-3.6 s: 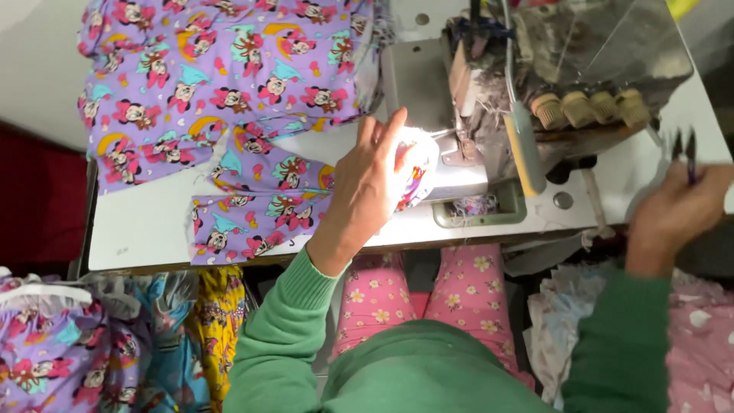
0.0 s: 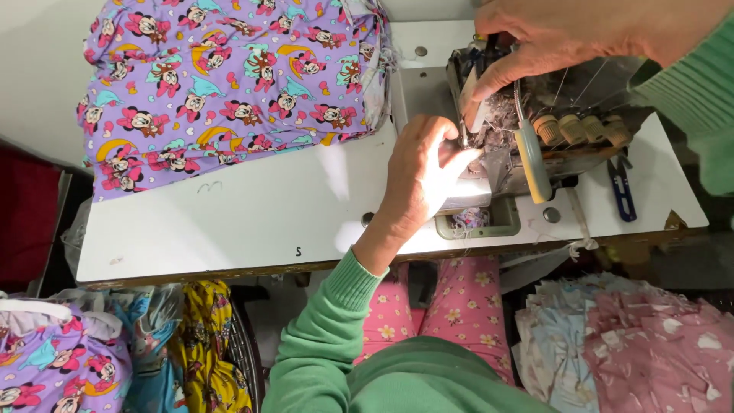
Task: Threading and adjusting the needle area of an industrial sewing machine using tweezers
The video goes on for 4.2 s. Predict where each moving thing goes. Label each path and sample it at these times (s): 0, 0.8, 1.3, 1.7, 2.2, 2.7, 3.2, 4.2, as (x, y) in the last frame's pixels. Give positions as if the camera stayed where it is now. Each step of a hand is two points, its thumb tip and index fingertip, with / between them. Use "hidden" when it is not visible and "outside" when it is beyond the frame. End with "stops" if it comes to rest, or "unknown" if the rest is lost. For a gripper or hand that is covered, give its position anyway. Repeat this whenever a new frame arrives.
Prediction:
metal tweezers: hidden hidden hidden (651, 147) (661, 176) (679, 224) (491, 173) (507, 153)
metal presser foot arm: (463, 133) (441, 121) (420, 116) (404, 118) (394, 112) (390, 112) stops
left hand: (476, 155)/(451, 143) (442, 152)/(448, 131) (432, 139)/(431, 124) (417, 151)/(395, 128) (397, 162)/(376, 127) (386, 162)/(364, 128) (388, 161)/(364, 129) (399, 158)/(375, 126)

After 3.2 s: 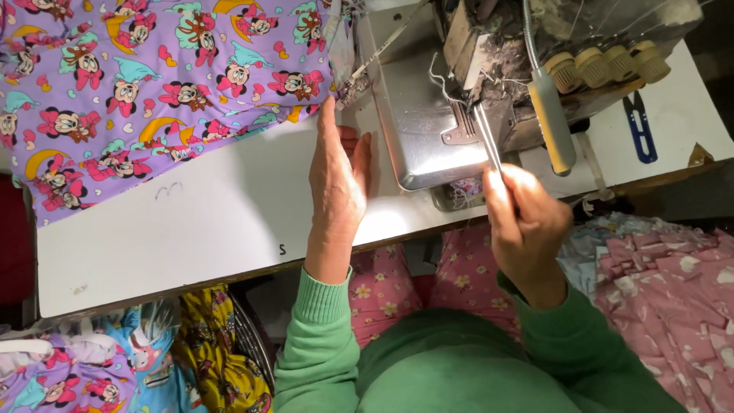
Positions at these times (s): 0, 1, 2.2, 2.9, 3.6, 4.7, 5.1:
metal tweezers: (490, 143) (508, 116) (523, 109) (513, 119) (494, 122) (482, 122) (483, 122)
left hand: (362, 138)/(328, 101) (375, 133)/(339, 96) (381, 134)/(345, 97) (382, 135)/(346, 97) (366, 138)/(332, 101) (357, 141)/(325, 103) (359, 141)/(326, 103)
right hand: (492, 181)/(495, 173) (504, 146)/(501, 151) (506, 136)/(503, 151) (511, 155)/(506, 164) (489, 156)/(475, 172) (483, 152)/(477, 173) (483, 151)/(478, 172)

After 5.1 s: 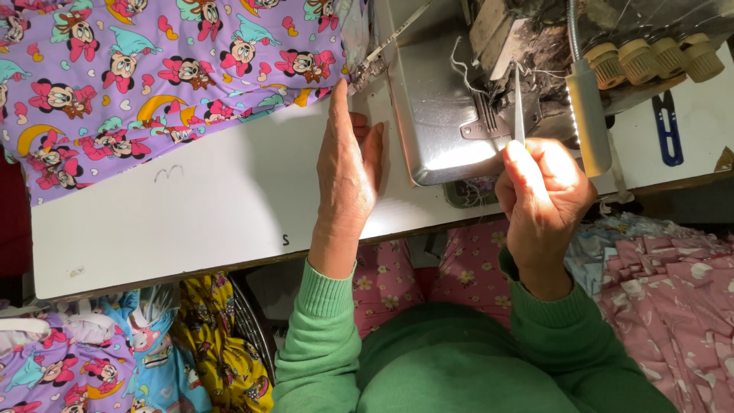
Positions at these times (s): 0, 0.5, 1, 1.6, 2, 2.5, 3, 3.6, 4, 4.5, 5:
metal tweezers: (518, 115) (517, 113) (520, 107) (518, 104) (521, 98) (531, 134) (494, 212) (510, 234) (532, 219) (557, 172) (552, 153)
left hand: (373, 127)/(341, 85) (376, 125)/(340, 82) (378, 125)/(343, 84) (379, 124)/(343, 80) (380, 126)/(346, 81) (378, 128)/(347, 83) (492, 164)/(498, 165) (484, 167)/(502, 141) (432, 122)/(432, 102) (427, 116)/(429, 103) (423, 116)/(426, 102)
right hand: (512, 146)/(504, 168) (509, 144)/(496, 170) (516, 137)/(507, 157) (506, 132)/(512, 160) (515, 135)/(515, 167) (523, 171)/(524, 214) (506, 231)/(493, 227) (487, 208)/(507, 191) (506, 189)/(540, 197) (547, 154)/(564, 151) (544, 127)/(566, 133)

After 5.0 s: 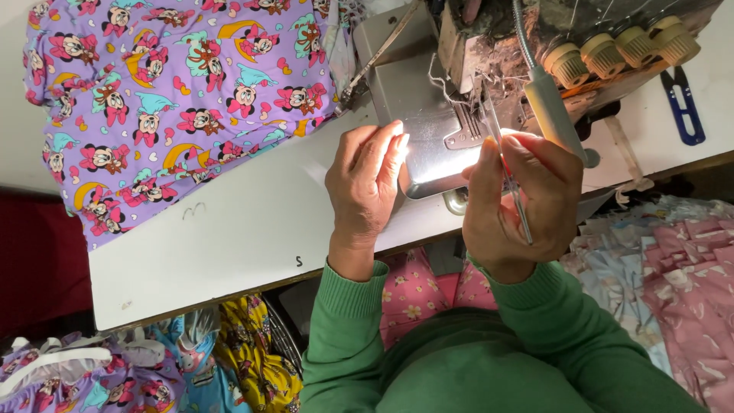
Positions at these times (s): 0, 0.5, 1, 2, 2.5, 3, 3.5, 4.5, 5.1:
metal tweezers: (505, 166) (510, 160) (504, 154) (503, 155) (511, 167) (533, 205) (556, 219) (563, 215) (619, 205)
white sewing thread: hidden hidden hidden hidden (487, 90) (503, 100) (493, 145) (493, 94) (487, 103)
left hand: (396, 139)/(396, 127) (394, 140)/(395, 126) (394, 140)/(395, 126) (393, 138)/(394, 124) (428, 101)/(449, 84) (480, 105)/(477, 91) (480, 190)/(462, 203) (477, 114)/(478, 103) (469, 126)/(472, 118)
right hand: (495, 142)/(512, 147) (500, 135)/(513, 147) (492, 124)/(507, 131) (503, 124)/(495, 134) (504, 150)/(511, 161) (516, 198)/(531, 201) (538, 196)/(515, 195) (610, 226)/(586, 206) (623, 209)/(622, 197)

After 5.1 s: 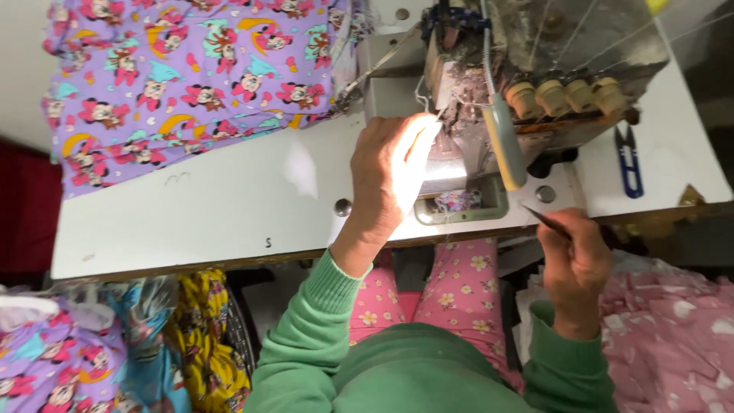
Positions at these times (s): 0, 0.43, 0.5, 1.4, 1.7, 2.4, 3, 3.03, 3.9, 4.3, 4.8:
metal tweezers: (548, 223) (585, 176) (590, 169) (655, 85) hidden hidden (663, 163) (637, 181) (472, 178) (465, 163) (459, 145)
white sewing thread: (445, 111) (436, 119) (436, 118) (424, 119) (422, 119) (424, 114) (435, 115) (435, 113) (449, 118) (445, 118) (444, 113)
left hand: (429, 128)/(431, 121) (417, 132)/(424, 123) (415, 132)/(421, 124) (405, 130)/(411, 130) (403, 130)/(410, 131) (406, 130)/(414, 118) (402, 138)/(426, 118) (403, 138)/(426, 117) (433, 126)/(436, 129) (427, 132)/(427, 136) (435, 126)/(433, 126)
right hand: (550, 226)/(552, 216) (664, 112)/(661, 92) (644, 101)/(645, 84) (618, 97)/(615, 85) (661, 80)/(627, 81) (633, 94)/(643, 97) (633, 184)/(620, 180) (609, 199)/(597, 195) (476, 196)/(483, 176) (472, 186)/(479, 170) (471, 166)/(469, 161)

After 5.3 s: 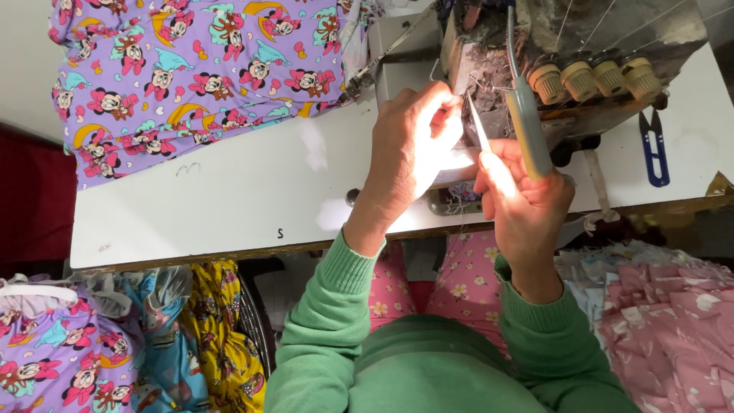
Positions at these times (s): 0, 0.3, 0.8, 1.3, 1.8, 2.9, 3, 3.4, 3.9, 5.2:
blue thread snips: (654, 149) (654, 149) (654, 149) (654, 149) (654, 149) (654, 149) (654, 149) (662, 127) (665, 137) (549, 226)
metal tweezers: (481, 132) (476, 130) (481, 133) (483, 135) (496, 150) (541, 336) (583, 275) (688, 121) (690, 123) (576, 229)
white sewing thread: (467, 96) (463, 95) (466, 96) (469, 94) (471, 97) (476, 121) (479, 121) (483, 121) (488, 117) (488, 88)
left hand: (457, 112)/(453, 111) (454, 112)/(450, 111) (454, 114)/(450, 113) (463, 112)/(461, 104) (456, 115)/(460, 100) (476, 194)/(494, 196) (477, 188)/(501, 190) (494, 190)/(505, 191) (498, 175)/(514, 199) (473, 125)/(480, 144)
right hand: (483, 152)/(478, 155) (479, 152)/(475, 148) (487, 161)/(489, 148) (492, 160)/(494, 146) (502, 180)/(499, 168) (504, 318)/(506, 316) (572, 271)/(562, 272) (657, 132)/(687, 155) (654, 137)/(680, 157) (539, 232)/(541, 220)

